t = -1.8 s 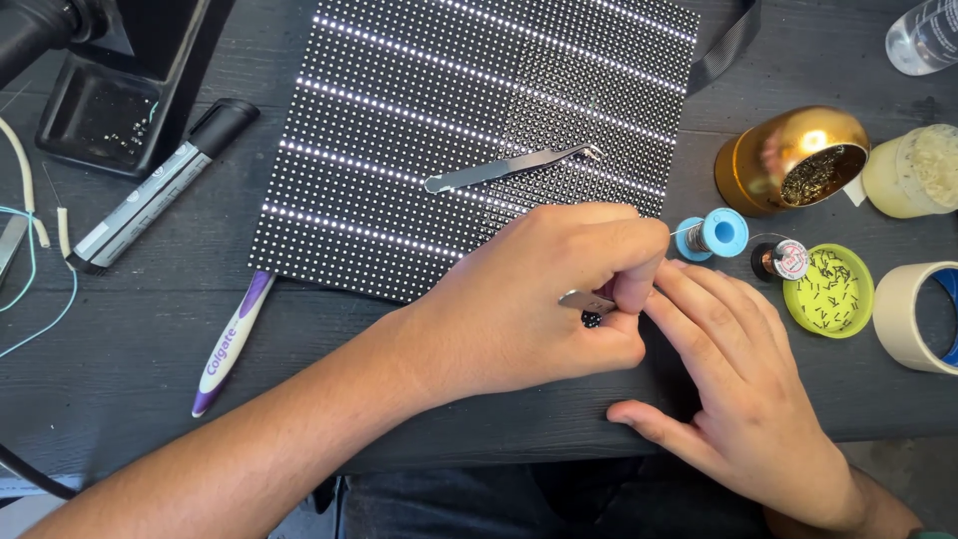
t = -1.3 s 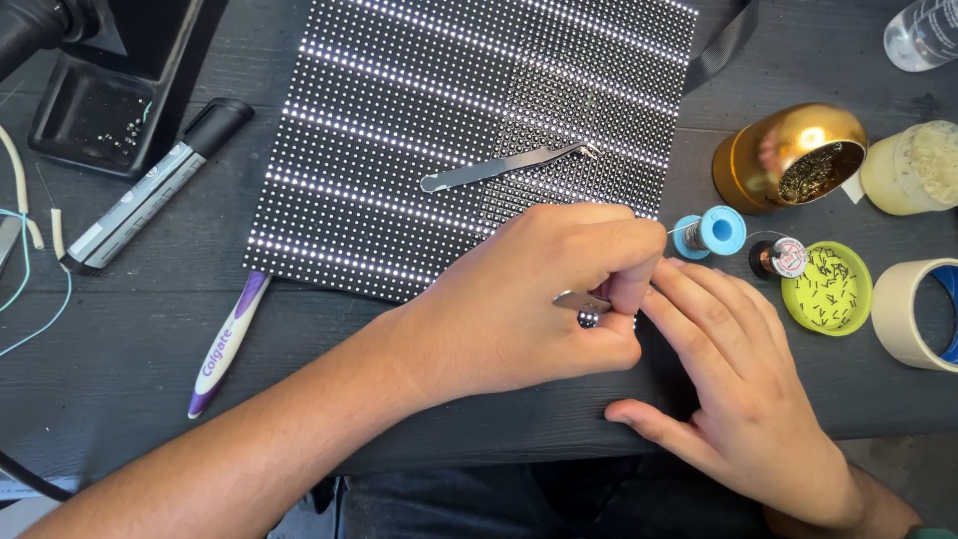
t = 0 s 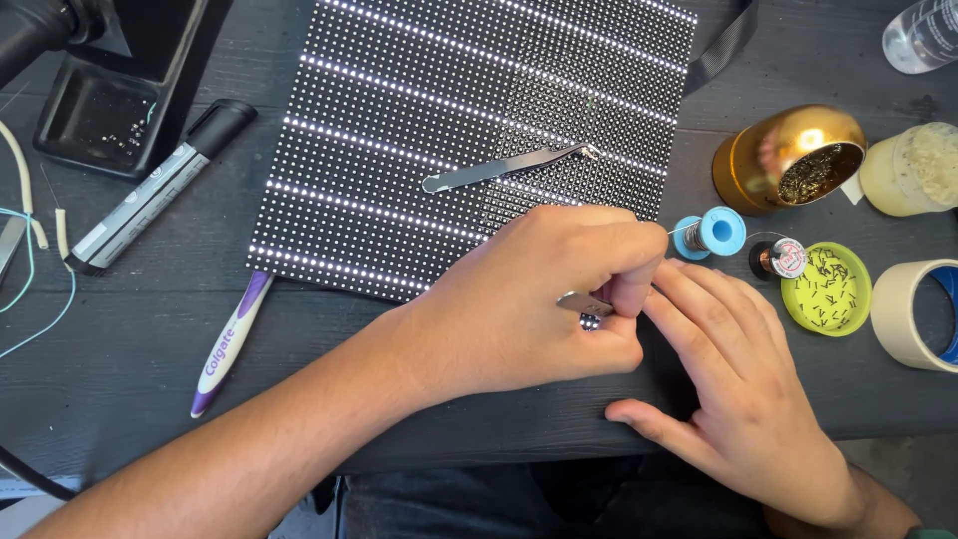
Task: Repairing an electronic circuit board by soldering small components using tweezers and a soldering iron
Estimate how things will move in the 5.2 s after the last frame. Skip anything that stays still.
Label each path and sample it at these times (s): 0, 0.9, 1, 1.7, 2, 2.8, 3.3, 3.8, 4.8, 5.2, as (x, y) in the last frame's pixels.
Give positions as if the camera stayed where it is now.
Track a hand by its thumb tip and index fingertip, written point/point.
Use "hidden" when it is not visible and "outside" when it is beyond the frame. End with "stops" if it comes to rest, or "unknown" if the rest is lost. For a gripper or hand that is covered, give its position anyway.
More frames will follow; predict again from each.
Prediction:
silver tweezers with perforated grip: (591, 305) (591, 301) (592, 301) (589, 261) (592, 259) (583, 291) (584, 301) (590, 305) (617, 230) (647, 218)
left hand: (614, 325)/(605, 309) (613, 319)/(607, 306) (614, 319)/(607, 304) (631, 275)/(618, 266) (638, 274)/(626, 264) (631, 313)/(616, 297) (615, 318)/(602, 309) (623, 320)/(606, 316) (691, 248)/(683, 224) (713, 241)/(694, 214)
right hand: (610, 414)/(637, 294) (611, 413)/(637, 292) (613, 413)/(636, 292) (626, 419)/(633, 326) (638, 428)/(638, 350) (684, 359)/(689, 362) (626, 397)/(649, 341) (624, 405)/(638, 352) (708, 426)/(748, 433) outside

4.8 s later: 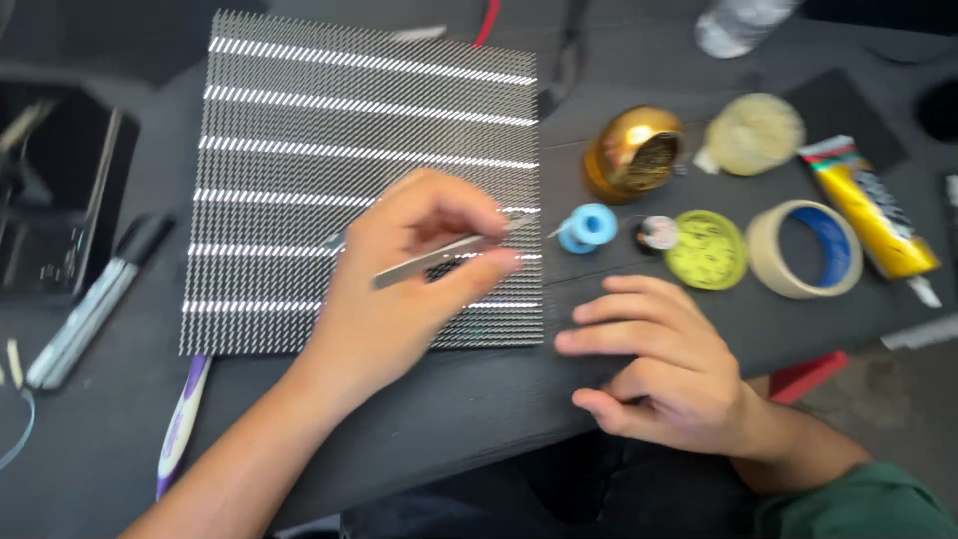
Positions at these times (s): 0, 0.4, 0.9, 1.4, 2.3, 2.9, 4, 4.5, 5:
silver tweezers with perforated grip: (449, 252) (459, 239) (456, 264) (562, 219) (593, 283) (584, 268) (529, 214) (418, 196) (452, 289)
round jar of yellowish flux paste: (753, 135) (753, 135) (736, 170) (596, 233) (586, 275) (586, 276) (583, 261) (628, 280) (599, 402)
left hand: (512, 252)/(498, 235) (517, 243)/(498, 226) (498, 242)/(508, 204) (596, 220)/(601, 187) (603, 271)/(605, 251) (603, 262)/(603, 248) (561, 223)/(549, 203) (457, 220)/(457, 213) (484, 292)/(477, 287)
right hand: (582, 393)/(618, 390) (765, 188)/(851, 117) (751, 244)/(903, 109) (591, 281)/(686, 182) (566, 318)/(632, 206) (564, 322)/(633, 210) (568, 306)/(635, 198) (621, 330)/(647, 228) (613, 449)/(576, 348)

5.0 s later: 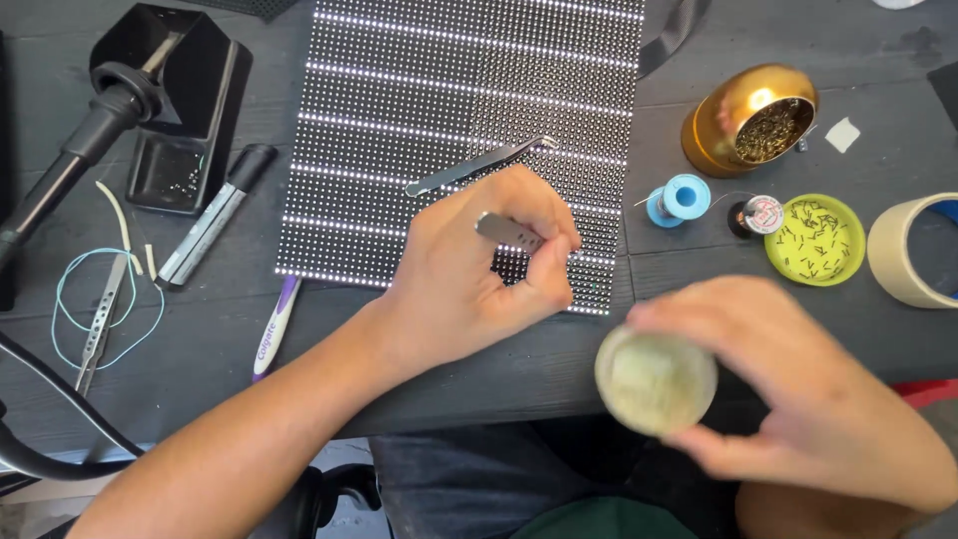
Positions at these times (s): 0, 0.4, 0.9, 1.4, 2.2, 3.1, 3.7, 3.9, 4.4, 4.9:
silver tweezers with perforated grip: (524, 238) (522, 251) (545, 392) (630, 351) (656, 327) stops
dark steel curved tweezers: (476, 163) (476, 163) (481, 188) (504, 197) stops
round jar of yellowish flux paste: (656, 377) (652, 174) (582, 121) (591, 124) stops
left hand: (555, 246)/(549, 238) (559, 256)/(544, 248) (597, 351)/(585, 366) (647, 373)/(648, 379) (667, 345)/(668, 342) (676, 324)/(663, 326) (679, 324)/(667, 322) (681, 340)/(662, 336) stops
right hand: (664, 424)/(642, 317) (638, 229)/(692, 117) (587, 191)/(625, 65) (662, 320)/(647, 296) (653, 284)/(631, 257) (647, 295)/(642, 271) (637, 311)/(626, 269) (649, 309)/(632, 271) (657, 286)/(650, 262) (655, 284)/(633, 259)

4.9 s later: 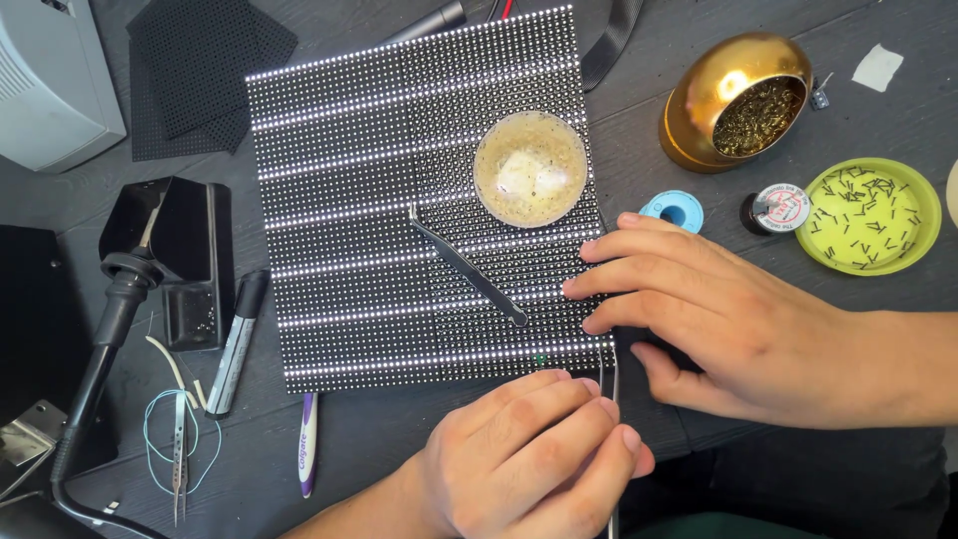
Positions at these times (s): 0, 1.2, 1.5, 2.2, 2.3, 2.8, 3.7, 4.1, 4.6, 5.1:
silver tweezers with perforated grip: (614, 431) (597, 419) (602, 420) (600, 422) (601, 425) (602, 424) (605, 430) (606, 431) (511, 446) (386, 242)
left hand: (648, 451)/(624, 437) (620, 440)/(620, 439) (622, 434)/(624, 437) (629, 439)/(611, 433) (638, 445)/(610, 432) (639, 434)/(613, 422) (646, 455)/(613, 435) (647, 453)/(615, 434) (572, 433)/(516, 406) (401, 263)/(411, 225)
right hand: (633, 345)/(594, 329) (636, 343)/(609, 336) (639, 343)/(609, 339) (637, 340)/(606, 329) (636, 340)/(606, 330) (633, 359)/(605, 335) (632, 359)/(614, 336) (636, 352)/(615, 331) (636, 378)/(654, 352) (743, 467)/(789, 401)

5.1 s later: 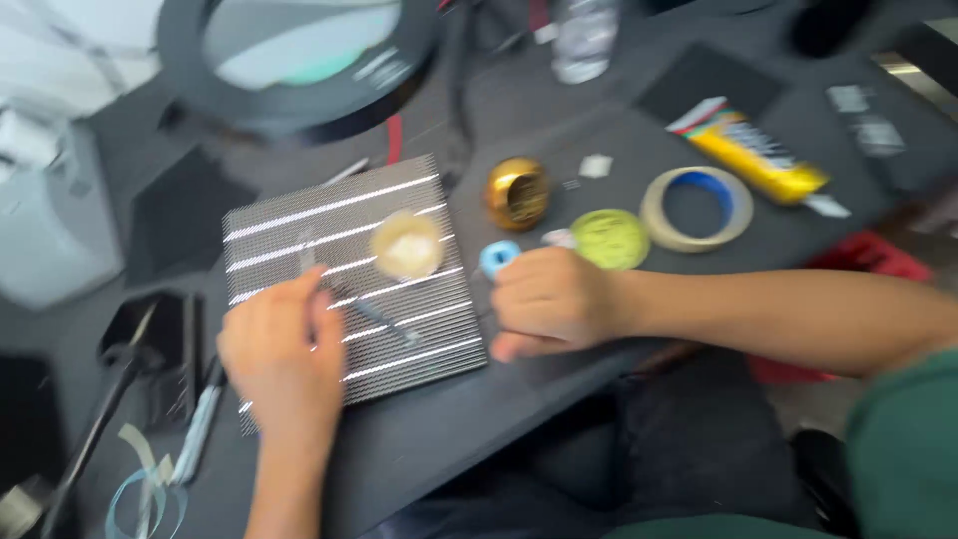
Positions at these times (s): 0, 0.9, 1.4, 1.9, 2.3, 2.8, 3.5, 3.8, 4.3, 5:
silver tweezers with perforated grip: (307, 284) (308, 272) (303, 274) (298, 275) (293, 277) (299, 276) (303, 278) (300, 276) (270, 329) (290, 306)
black soldering iron: (102, 419) (102, 419) (102, 419) (102, 419) (102, 419) (102, 419) (102, 419) (102, 419) (102, 419) (87, 434)
right hand: (497, 353)/(527, 324) (723, 368)/(745, 356) (731, 342)/(787, 275) (724, 330)/(772, 266) (715, 329)/(759, 273) (716, 330)/(759, 278) (714, 334)/(756, 278) (708, 337)/(740, 297) unknown

